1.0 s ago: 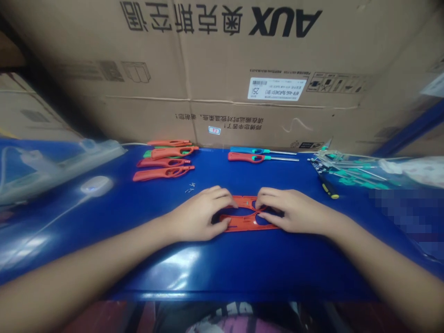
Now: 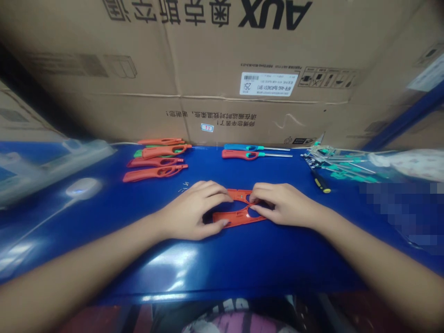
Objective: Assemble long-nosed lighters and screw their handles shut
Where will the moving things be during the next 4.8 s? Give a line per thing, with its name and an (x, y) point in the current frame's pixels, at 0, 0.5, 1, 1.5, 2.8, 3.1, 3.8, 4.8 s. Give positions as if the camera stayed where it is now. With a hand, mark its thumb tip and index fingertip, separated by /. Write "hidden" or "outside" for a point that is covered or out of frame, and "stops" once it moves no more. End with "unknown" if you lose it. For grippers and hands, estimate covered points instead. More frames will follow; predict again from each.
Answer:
metal lighter nozzle with wires and green tip: hidden hidden hidden hidden (348, 137) (342, 145) (330, 147) (324, 152)
left hand: (226, 224)/(235, 205) (226, 222)/(241, 209) (224, 222)/(240, 209) (226, 225)/(241, 208) (227, 222)/(240, 209) (227, 221)/(241, 208) (248, 217)/(262, 201) unknown
right hand: (255, 207)/(253, 207) (255, 206)/(253, 204) (322, 148)/(319, 150) (339, 160)/(333, 158) (346, 139)/(346, 137) (337, 149)/(339, 148) (328, 150)/(326, 150) (320, 150)/(319, 151)

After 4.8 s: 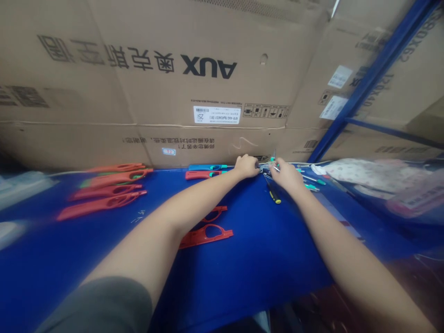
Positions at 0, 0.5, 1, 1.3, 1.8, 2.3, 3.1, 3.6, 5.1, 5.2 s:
metal lighter nozzle with wires and green tip: (275, 167) (276, 165) (279, 163) (276, 165) (278, 164) (276, 160) (229, 210) (229, 218) (234, 230) (228, 231)
right hand: (271, 166)/(272, 167) (275, 165)/(273, 167) (277, 162)/(274, 163) (274, 165)/(272, 167) (275, 162)/(273, 165) (273, 160)/(271, 163) (227, 215)/(220, 213) (224, 225)/(224, 227) (223, 238)/(219, 232) (218, 240)/(217, 235)

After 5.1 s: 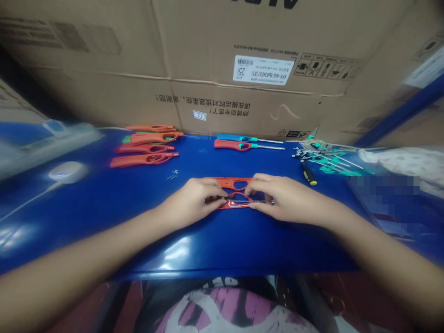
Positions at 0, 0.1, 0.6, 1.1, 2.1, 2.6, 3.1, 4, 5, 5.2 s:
metal lighter nozzle with wires and green tip: (265, 201) (259, 201) (257, 203) (256, 204) (258, 205) (257, 204) (258, 201) (258, 206) (257, 201) (258, 201)
left hand: (225, 200)/(230, 200) (225, 201)/(230, 200) (225, 201)/(228, 202) (226, 202)/(229, 203) (227, 203)/(229, 206) (218, 215)/(228, 199) (222, 209)/(233, 200) (210, 208)/(235, 208) stops
right hand: (252, 206)/(248, 200) (247, 207)/(246, 203) (247, 210)/(248, 208) (246, 210)/(244, 209) (245, 209)/(243, 210) (245, 208)/(244, 209) (244, 200)/(243, 204) (250, 214)/(246, 211) (251, 206)/(245, 204) (247, 208)/(249, 210)

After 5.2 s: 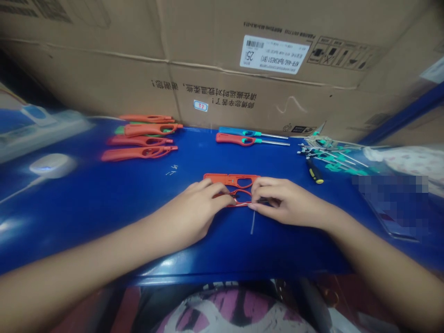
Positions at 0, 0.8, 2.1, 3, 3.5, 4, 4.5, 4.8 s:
metal lighter nozzle with wires and green tip: (266, 201) (265, 202) (266, 202) (266, 203) (266, 203) (266, 204) (267, 203) (276, 200)
left hand: (214, 208)/(237, 205) (212, 209)/(237, 204) (223, 208)/(247, 203) (223, 208)/(246, 203) (224, 207)/(247, 204) (228, 206)/(244, 206) (228, 206)/(240, 206) (227, 206)/(240, 206)
right hand: (253, 208)/(255, 210) (252, 205)/(245, 204) (251, 204)/(250, 204) (252, 202)/(250, 205) (253, 203)/(248, 204) (252, 203)/(251, 205) (251, 204)/(252, 206) (270, 178)/(267, 179)

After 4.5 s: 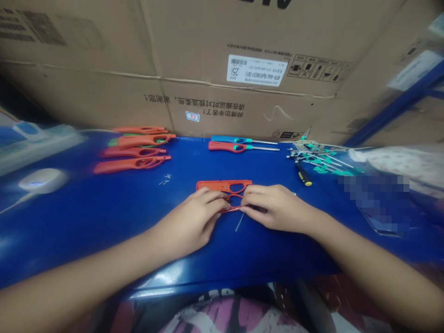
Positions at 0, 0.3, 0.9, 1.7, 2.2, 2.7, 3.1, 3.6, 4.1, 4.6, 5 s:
orange lighter handle half-shell: (230, 204) (230, 204) (228, 207) (224, 206) (225, 207) (225, 206) (225, 206) (223, 205) (222, 208) stops
metal lighter nozzle with wires and green tip: (258, 207) (266, 204) (275, 203) (272, 203) (272, 203) (273, 202) (273, 202) (273, 204) (264, 199) (258, 200) (271, 198)
green plastic trigger: hidden hidden hidden (261, 179) (261, 177) (267, 176) (271, 175) (270, 171) (239, 198) (234, 202) (232, 205)
left hand: (221, 212)/(233, 212) (219, 212)/(232, 212) (218, 215)/(233, 205) (218, 211)/(231, 203) (219, 210)/(230, 201) (218, 210)/(230, 201) (220, 211)/(229, 200) (219, 210)/(227, 203) (219, 213)/(227, 204) stops
right hand: (243, 210)/(244, 211) (259, 183)/(257, 185) (326, 171)/(322, 167) (258, 181)/(252, 176) (258, 181)/(268, 175) (264, 184)/(271, 177) (272, 178)/(273, 172) (270, 176)/(268, 174) (244, 200)/(241, 197) (239, 205)/(241, 204) (241, 208)/(240, 211)

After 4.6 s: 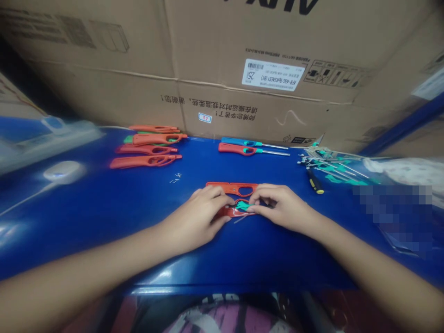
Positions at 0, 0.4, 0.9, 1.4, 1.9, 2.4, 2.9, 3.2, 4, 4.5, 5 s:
metal lighter nozzle with wires and green tip: (268, 204) (282, 204) (301, 203) (301, 203) (283, 206) (268, 209) (272, 211) (272, 211) (264, 211) (283, 210) (284, 210)
left hand: (229, 216)/(236, 210) (229, 217)/(236, 209) (226, 217)/(234, 209) (228, 217)/(242, 202) (231, 219)/(242, 213) (222, 220)/(242, 211) (220, 220)/(248, 214) (220, 219)/(246, 214) (228, 214)/(241, 209) (227, 213)/(241, 206) (222, 212)/(243, 199)
right hand: (248, 208)/(250, 208) (251, 212)/(248, 215) (252, 212)/(248, 216) (252, 214)/(247, 217) (253, 220)/(246, 218) (254, 206)/(255, 204) (260, 214)/(258, 215) (262, 214)/(259, 216) (262, 201)/(256, 200) (324, 168)/(321, 159) (314, 149)/(318, 145)

